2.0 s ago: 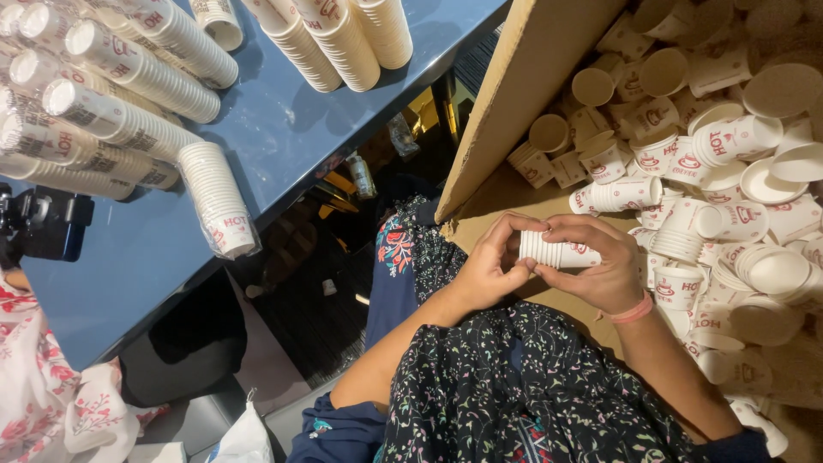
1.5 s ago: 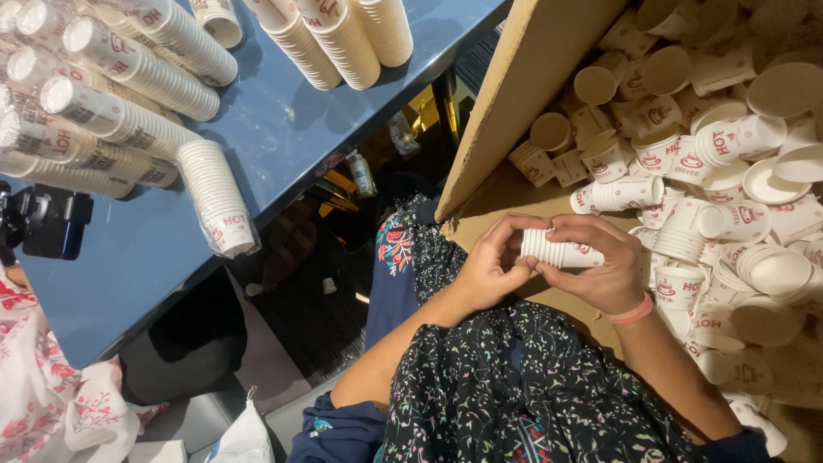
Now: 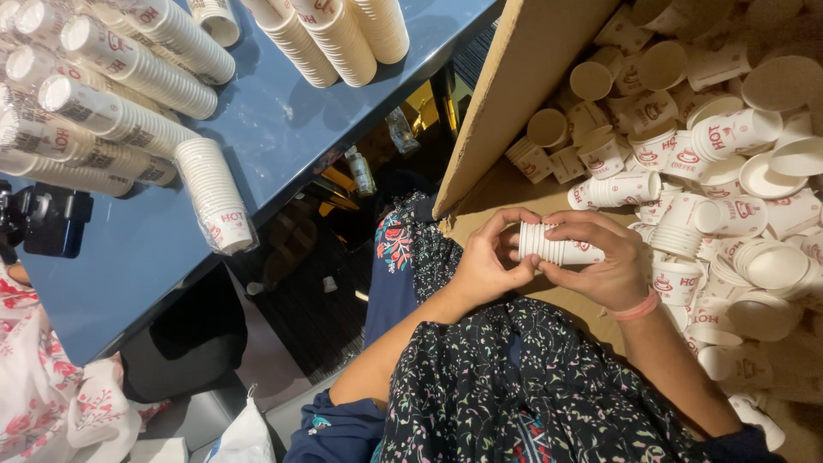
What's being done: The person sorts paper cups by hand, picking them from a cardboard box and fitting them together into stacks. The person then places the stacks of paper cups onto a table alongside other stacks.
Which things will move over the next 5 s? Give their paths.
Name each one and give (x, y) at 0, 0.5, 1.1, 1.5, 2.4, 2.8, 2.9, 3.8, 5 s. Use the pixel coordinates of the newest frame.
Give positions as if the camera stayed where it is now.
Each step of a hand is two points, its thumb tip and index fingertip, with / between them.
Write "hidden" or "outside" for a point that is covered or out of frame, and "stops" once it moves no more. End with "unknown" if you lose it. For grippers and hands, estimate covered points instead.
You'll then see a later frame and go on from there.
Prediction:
stack of white paper cups: (561, 244) (557, 245) (550, 252) (550, 252) (549, 247) (548, 245) (548, 246) (537, 245) (522, 227)
left hand: (536, 259)/(534, 220) (534, 260)/(532, 218) (524, 265)/(528, 230) (523, 265)/(528, 232) (525, 260)/(530, 228) (525, 259)/(530, 226) (525, 259)/(530, 227) (549, 261)/(531, 222) (538, 247)/(514, 207)
right hand: (542, 258)/(550, 231) (539, 259)/(547, 236) (537, 266)/(542, 242) (538, 266)/(542, 238) (544, 268)/(553, 235) (556, 263)/(557, 229) (555, 264)/(556, 230) (561, 260)/(560, 218) (586, 207)/(582, 191)

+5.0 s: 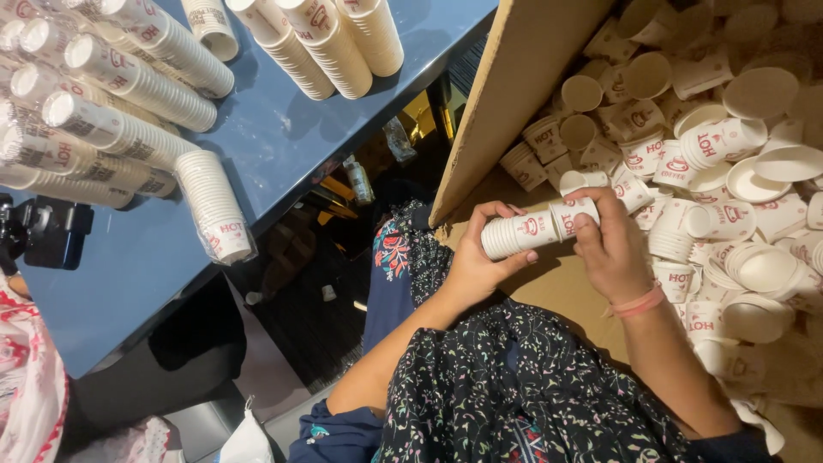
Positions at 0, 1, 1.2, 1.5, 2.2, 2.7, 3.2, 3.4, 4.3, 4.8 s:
white paper cup with red print: hidden hidden hidden hidden hidden (580, 160) (581, 208) (573, 215) hidden hidden
right hand: (580, 214)/(576, 198) (570, 214)/(592, 205) (572, 227)/(602, 193) (557, 244)/(538, 210) (565, 188)/(582, 161) (582, 174)/(597, 153) (581, 218)/(571, 190) (569, 231)/(557, 192) (687, 188)/(737, 140) (689, 199)/(710, 195)

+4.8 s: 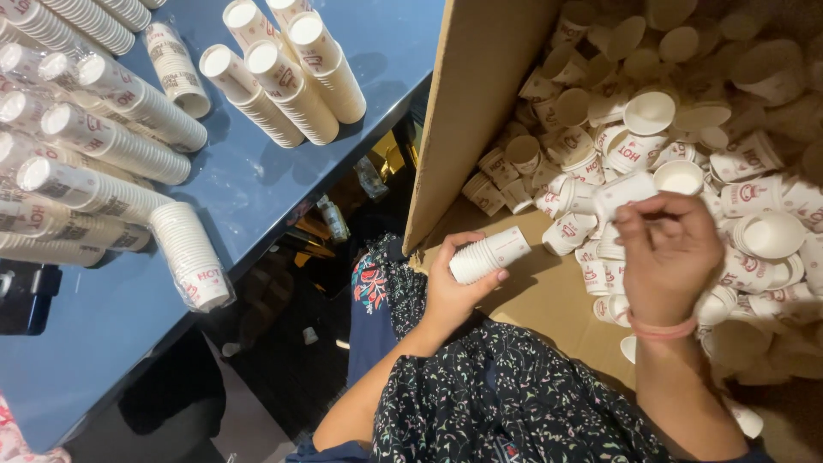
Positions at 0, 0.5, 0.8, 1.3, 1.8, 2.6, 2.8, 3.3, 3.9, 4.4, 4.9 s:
white paper cup with red print: (625, 195) (556, 237) (539, 254) hidden hidden hidden hidden hidden hidden hidden hidden
white paper cup with red print: hidden hidden hidden hidden (612, 124) (568, 256) (578, 300) hidden hidden hidden hidden
right hand: (625, 208)/(641, 203) (550, 248)/(565, 216) (535, 277)/(523, 242) (578, 235)/(561, 181) (622, 168)/(624, 128) (576, 232)/(567, 224) (554, 240)/(546, 215) (542, 207)/(551, 192) (518, 270)/(496, 234) (582, 212)/(559, 181) (594, 198)/(589, 163)

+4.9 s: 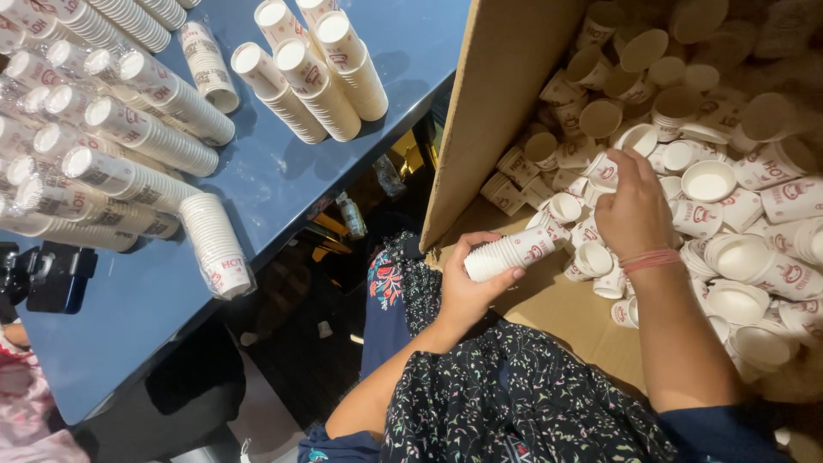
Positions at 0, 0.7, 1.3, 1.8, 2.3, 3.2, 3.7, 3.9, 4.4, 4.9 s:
white paper cup with red print: (607, 171) (601, 171) (584, 200) (617, 195) (570, 237) hidden hidden hidden hidden hidden
white paper cup with red print: hidden hidden hidden hidden hidden (589, 250) (535, 237) hidden hidden hidden
few nested paper cups: hidden hidden hidden hidden hidden hidden hidden hidden (592, 233) (643, 200)
right hand: (617, 194)/(614, 158) (619, 188)/(620, 181) (605, 211)/(596, 191) (612, 192)/(628, 195) (557, 258)/(579, 208) (583, 272)/(575, 228) (531, 245)/(536, 214) (533, 242)/(532, 203) (594, 240)/(591, 215) (652, 203)/(679, 161)

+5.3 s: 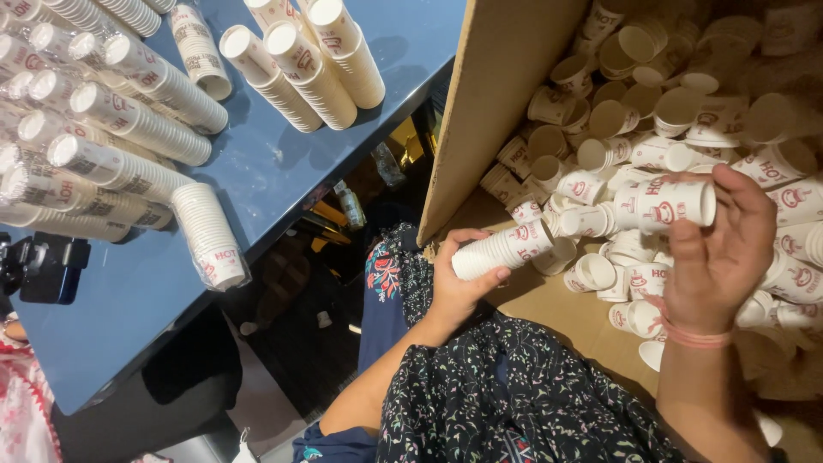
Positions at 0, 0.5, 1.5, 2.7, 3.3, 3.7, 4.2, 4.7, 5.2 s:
stack of white paper cups: (502, 250) (504, 248) (500, 246) (497, 248) (510, 248) (501, 232) (522, 253) (504, 237) (519, 243)
few nested paper cups: (666, 205) (630, 205) hidden hidden hidden hidden hidden hidden hidden
white paper cup with red print: hidden hidden hidden (589, 228) (536, 245) hidden hidden hidden hidden
white paper cup with red print: hidden hidden hidden hidden hidden (594, 227) (561, 247) (575, 223) (622, 225)
left hand: (506, 270)/(484, 237) (507, 269)/(486, 236) (501, 268)/(479, 234) (495, 270)/(474, 237) (484, 271)/(490, 228) (493, 254)/(483, 220) (520, 278)/(505, 237) (492, 261)/(483, 227) (510, 264)/(496, 229)
right hand: (676, 213)/(716, 174) (650, 213)/(657, 178) (535, 257)/(541, 196) (600, 231)/(596, 201) (562, 270)/(558, 223) (592, 234)/(600, 213) (558, 263)/(573, 215) (566, 239)/(573, 204) (613, 232)/(622, 202)

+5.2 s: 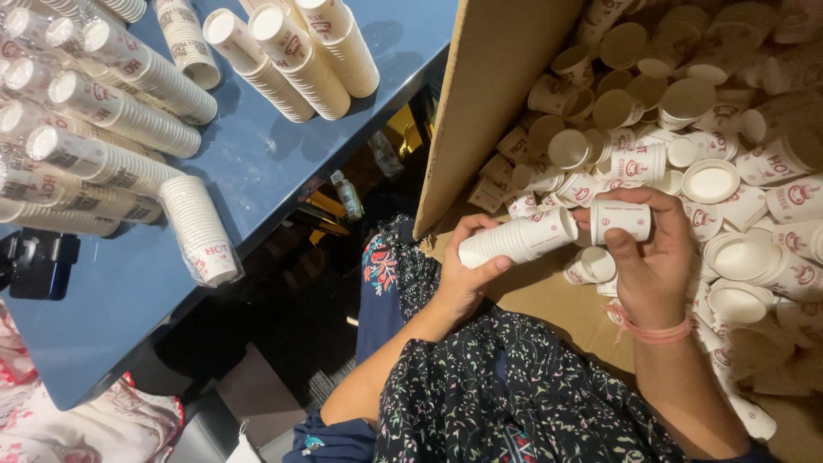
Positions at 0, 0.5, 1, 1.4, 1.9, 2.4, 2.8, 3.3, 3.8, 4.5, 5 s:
stack of white paper cups: (517, 239) (516, 240) (515, 241) (521, 262) (516, 259) (511, 252) (513, 241) (522, 245) (519, 241) (513, 238) (552, 251)
white paper cup with red print: hidden hidden hidden hidden hidden (585, 235) (603, 234) hidden hidden hidden hidden
white paper cup with red print: hidden hidden hidden hidden hidden (635, 151) (635, 151) (635, 151) (609, 151) (596, 215) (592, 235)
left hand: (507, 261)/(493, 225) (504, 264)/(492, 227) (499, 262)/(487, 226) (490, 276)/(498, 237) (494, 275)/(497, 237) (488, 273)/(494, 237) (503, 264)/(490, 227) (513, 271)/(498, 232) (510, 267)/(493, 229) (502, 261)/(487, 227) (527, 278)/(531, 240)
right hand: (612, 228)/(621, 197) (619, 218)/(609, 181) (623, 212)/(647, 195) (543, 257)/(545, 226) (599, 223)/(620, 187) (567, 253)/(581, 212) (587, 250)/(589, 201) (589, 247)/(563, 209) (607, 209)/(614, 169) (593, 235)/(593, 188) (585, 252)/(586, 229)

